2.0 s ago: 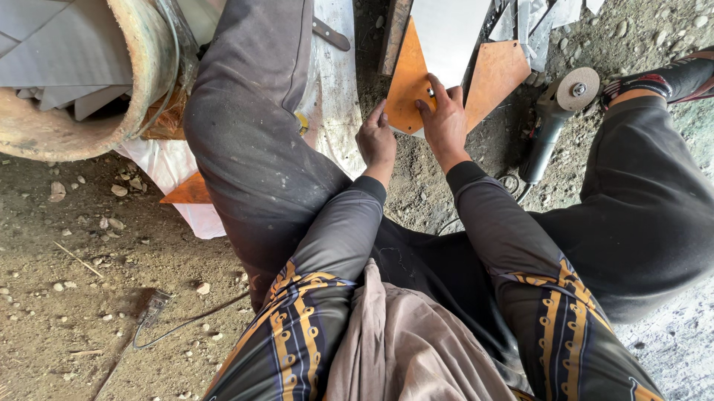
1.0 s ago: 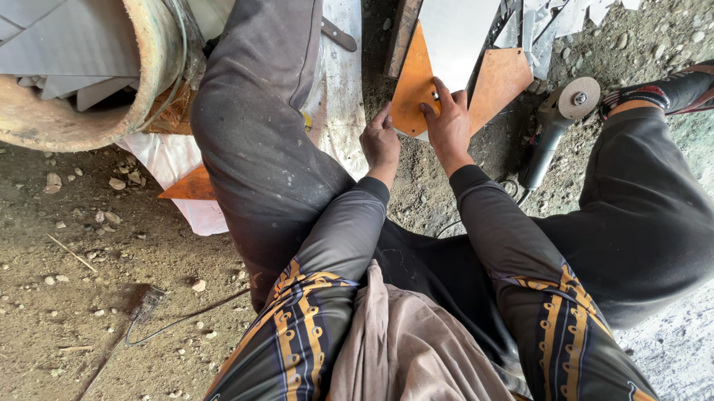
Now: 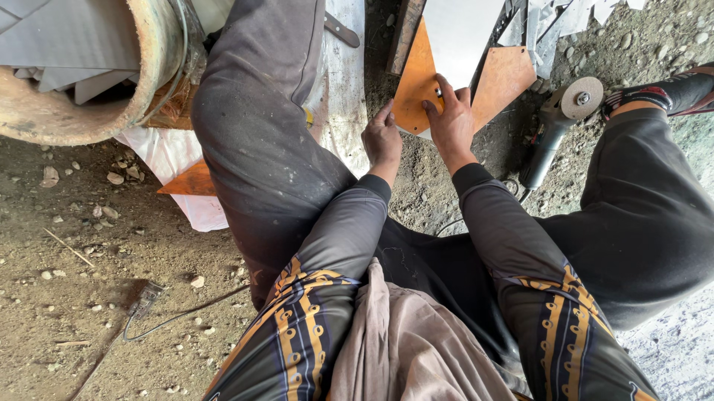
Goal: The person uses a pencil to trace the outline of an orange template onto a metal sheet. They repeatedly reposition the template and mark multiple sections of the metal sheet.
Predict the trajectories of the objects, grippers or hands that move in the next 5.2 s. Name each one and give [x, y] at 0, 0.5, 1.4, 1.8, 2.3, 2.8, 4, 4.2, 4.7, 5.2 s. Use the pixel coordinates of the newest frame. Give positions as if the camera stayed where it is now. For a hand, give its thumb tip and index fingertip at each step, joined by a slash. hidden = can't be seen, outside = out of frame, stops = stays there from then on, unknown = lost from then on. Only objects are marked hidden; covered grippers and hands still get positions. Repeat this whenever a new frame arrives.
yellow pencil: [440, 99] [438, 100] [436, 99] [435, 99] [434, 98] [441, 87] [457, 90] [468, 147] [453, 146] [435, 155]
left hand: [390, 115]/[395, 103] [389, 115]/[394, 105] [388, 115]/[393, 105] [379, 108]/[362, 92] [399, 81]/[425, 46] [407, 83]/[414, 48] [399, 77]/[411, 45] [405, 75]/[410, 44] [400, 77]/[413, 46] [401, 76]/[408, 51]
right hand: [425, 105]/[441, 74] [425, 106]/[439, 75] [423, 106]/[435, 71] [422, 106]/[433, 72] [423, 104]/[435, 72] [433, 88]/[444, 59] [456, 89]/[457, 85] [462, 145]/[464, 141] [447, 150]/[455, 144] [427, 161]/[434, 158]

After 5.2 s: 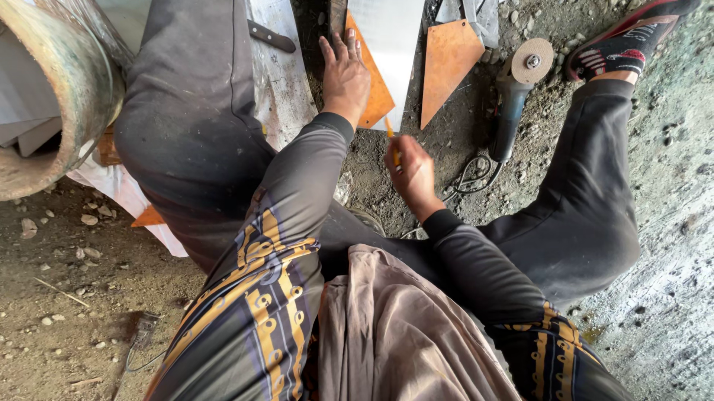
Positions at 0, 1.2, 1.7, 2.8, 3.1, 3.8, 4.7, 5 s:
large orange pentagonal template: [371, 85] [372, 85] [368, 79] [350, 88] [365, 77] [385, 95] [402, 72] [363, 121]
yellow pencil: [393, 145] [358, 159] [358, 152] [448, 192] [492, 226] [477, 159] [474, 156] [435, 221]
small dark orange kite-shaped template: [148, 218] [148, 218] [148, 218] [148, 218] [148, 218] [148, 218] [120, 258] [175, 232]
left hand: [350, 72]/[352, 46] [356, 78]/[355, 49] [349, 72]/[347, 53] [338, 111]/[325, 111] [348, 93]/[342, 97] [300, 150]/[312, 131] [111, 248]/[112, 240] [176, 212]/[141, 169]
right hand: [387, 152]/[393, 148] [352, 158]/[355, 151] [351, 153]/[352, 143] [444, 183]/[440, 194] [488, 206]/[481, 217] [423, 144]/[435, 117] [449, 98]/[441, 94] [431, 163]/[407, 152]

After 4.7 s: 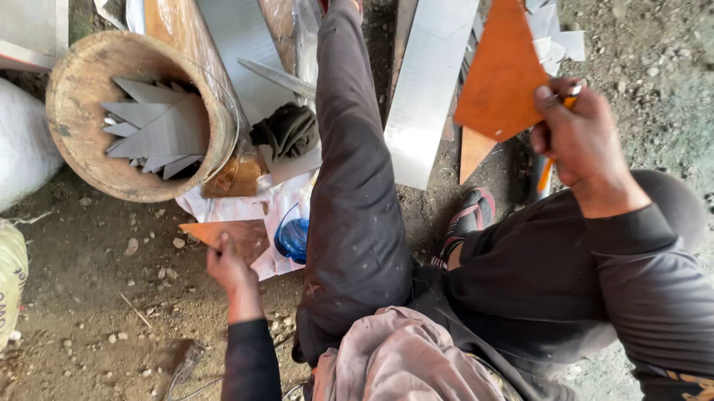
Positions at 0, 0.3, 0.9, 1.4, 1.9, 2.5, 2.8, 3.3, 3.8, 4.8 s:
large orange pentagonal template: [502, 76] [486, 98] [482, 115] outside [600, 75] [458, 141] [450, 88] [449, 104] [449, 96] [448, 95]
yellow pencil: [559, 134] [535, 176] [527, 203] outside [709, 65] [505, 111] [500, 109] [477, 145] [471, 137] [465, 144]
small dark orange kite-shaped template: [232, 237] [373, 148] [483, 148] [409, 137] [373, 152] [355, 153] stops
left hand: [222, 232]/[220, 228] [357, 151]/[336, 123] [465, 133]/[445, 101] [391, 138]/[394, 120] [385, 144]/[376, 136] [434, 142]/[435, 148] [427, 102]/[426, 106] [400, 126]/[393, 128] [405, 125]/[396, 130] [448, 144]/[439, 96]
right hand: [541, 90]/[532, 91] [537, 126]/[514, 123] [516, 166]/[491, 164] outside [678, 69]/[664, 65] [499, 112]/[486, 104] [484, 101]/[487, 94] [462, 135]/[464, 143] [460, 131]/[469, 141] [454, 141]/[455, 150]

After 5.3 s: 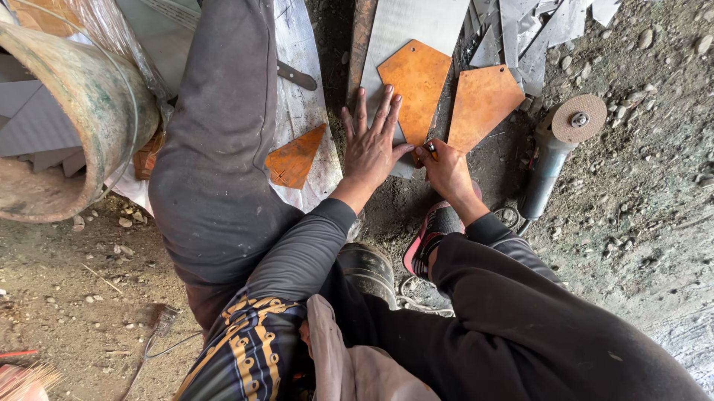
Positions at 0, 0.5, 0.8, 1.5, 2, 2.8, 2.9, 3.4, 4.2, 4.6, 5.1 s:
left hand: [413, 151]/[397, 95] [413, 151]/[397, 96] [413, 151]/[397, 95] [412, 151]/[396, 95] [411, 151]/[396, 96] [411, 151]/[397, 96] [411, 151]/[397, 95] [411, 150]/[397, 95] [412, 150]/[397, 94] [411, 150]/[398, 97] [395, 129]/[391, 127]

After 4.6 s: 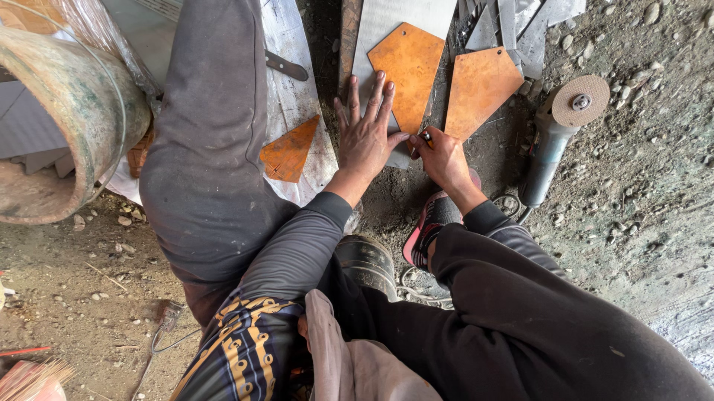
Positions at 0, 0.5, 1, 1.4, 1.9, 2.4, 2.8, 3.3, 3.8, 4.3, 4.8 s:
yellow pencil: [428, 140] [428, 140] [457, 149] [410, 162] [404, 160] [436, 129] [467, 99] [444, 3] [450, 5] [487, 14] outside
left hand: [407, 139]/[391, 84] [390, 118]/[386, 116] [394, 106]/[387, 114] [392, 106]/[386, 111] [392, 107]/[386, 108] [392, 106]/[387, 111] [391, 109]/[385, 114] [393, 106]/[384, 108] [391, 107]/[385, 106] [399, 105]/[386, 116] [394, 104]/[384, 102]
right hand: [411, 136]/[419, 144] [411, 135]/[420, 145] [466, 149]/[452, 139] [413, 189]/[413, 178] [405, 190]/[410, 186] [402, 196]/[419, 196] [457, 101]/[466, 98] outside/[449, 0] outside/[456, 3] [483, 7]/[495, 10] outside

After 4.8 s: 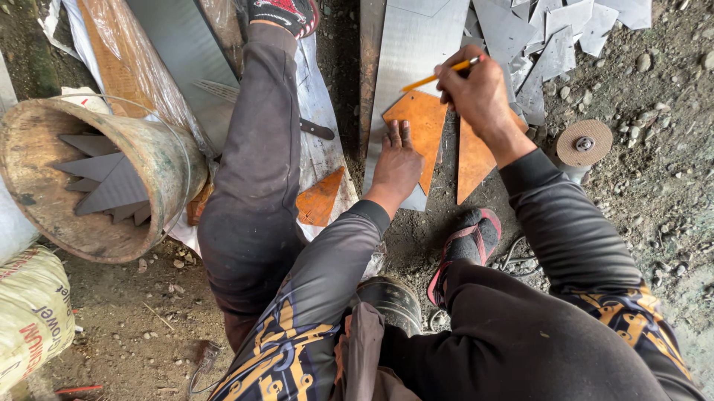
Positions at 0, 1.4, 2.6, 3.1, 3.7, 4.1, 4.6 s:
yellow pencil: [440, 75] [484, 90] [432, 79] [403, 89] [400, 81] [397, 81] [422, 47]
right hand: [441, 71]/[447, 74] [482, 79]/[489, 91] [427, 73]/[437, 80] [398, 82]/[414, 94] [394, 74]/[416, 86] [391, 75]/[412, 81] [419, 44]/[431, 42]

